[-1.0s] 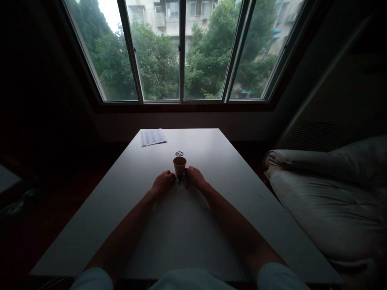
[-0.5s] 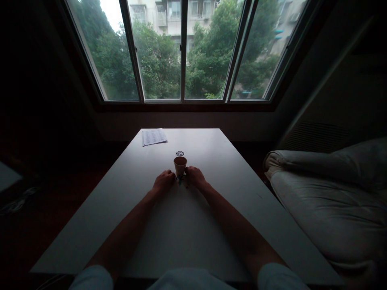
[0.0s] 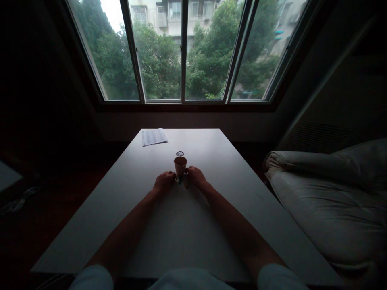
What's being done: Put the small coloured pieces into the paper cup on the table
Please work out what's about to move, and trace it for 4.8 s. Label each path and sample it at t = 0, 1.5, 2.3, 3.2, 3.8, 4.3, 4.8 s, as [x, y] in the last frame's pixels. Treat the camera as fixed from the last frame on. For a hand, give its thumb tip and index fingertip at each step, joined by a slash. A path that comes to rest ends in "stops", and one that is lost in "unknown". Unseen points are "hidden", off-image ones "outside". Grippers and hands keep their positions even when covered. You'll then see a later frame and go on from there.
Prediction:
small coloured piece: hidden [174, 175] [178, 156] hidden hidden hidden hidden
small coloured piece: hidden hidden hidden [189, 172] [186, 160] hidden hidden
left hand: [174, 180]/[175, 180] [172, 178]/[174, 177] [178, 158]/[178, 157] [171, 173]/[173, 173] [169, 184]/[174, 181] stops
right hand: [189, 174]/[187, 174] [194, 165]/[192, 164] [191, 171]/[189, 171] [190, 173]/[190, 173] [188, 162]/[187, 161] [193, 162]/[190, 160] [193, 168]/[191, 167]

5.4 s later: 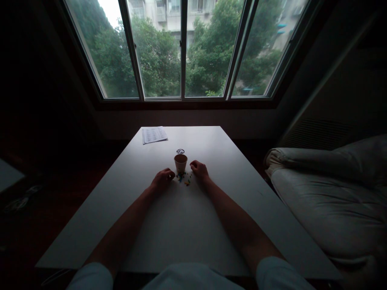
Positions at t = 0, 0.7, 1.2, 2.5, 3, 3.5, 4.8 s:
small coloured piece: [174, 175] [178, 159] [181, 155] hidden hidden hidden hidden
left hand: [173, 177]/[175, 178] [178, 162]/[178, 162] [179, 157]/[180, 156] [175, 162]/[176, 161] [173, 166]/[174, 161] [172, 175]/[173, 174] [177, 180]/[179, 174]
right hand: [192, 166]/[190, 165] [193, 165]/[191, 165] [192, 165]/[191, 165] [188, 171]/[187, 171] [186, 175]/[185, 173] [191, 178]/[188, 177] [188, 176]/[185, 171]

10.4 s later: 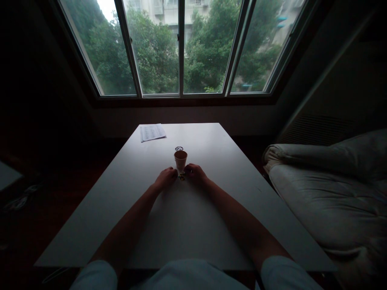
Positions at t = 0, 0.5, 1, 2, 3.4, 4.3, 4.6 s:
left hand: [175, 177]/[176, 178] [176, 175]/[177, 178] [176, 175]/[177, 177] [177, 166]/[178, 166] [170, 174]/[173, 174] [171, 180]/[174, 180] [173, 178]/[173, 178]

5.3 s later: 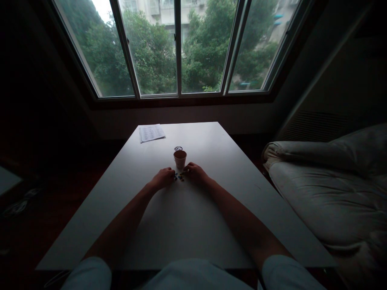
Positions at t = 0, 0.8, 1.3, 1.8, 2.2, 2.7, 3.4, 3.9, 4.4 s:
small coloured piece: hidden hidden hidden hidden hidden [174, 172] [179, 150] hidden hidden
left hand: [173, 178]/[173, 179] [171, 177]/[174, 177] [170, 176]/[171, 177] [169, 177]/[171, 178] [171, 177]/[173, 179] [170, 176]/[175, 175] [178, 154]/[180, 154] [174, 157]/[175, 156] [174, 180]/[174, 174]

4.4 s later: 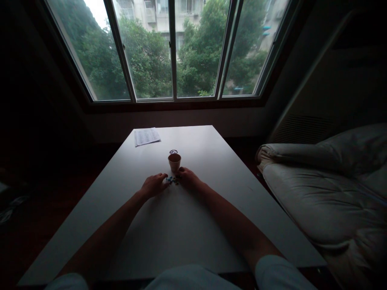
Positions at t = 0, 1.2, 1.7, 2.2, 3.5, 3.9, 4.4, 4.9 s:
right hand: [178, 179]/[176, 177] [180, 176]/[178, 177] [179, 178]/[177, 177] [179, 177]/[178, 178] [181, 176]/[179, 176] [181, 175]/[179, 175] [179, 171]/[176, 170] [179, 165]/[175, 163]

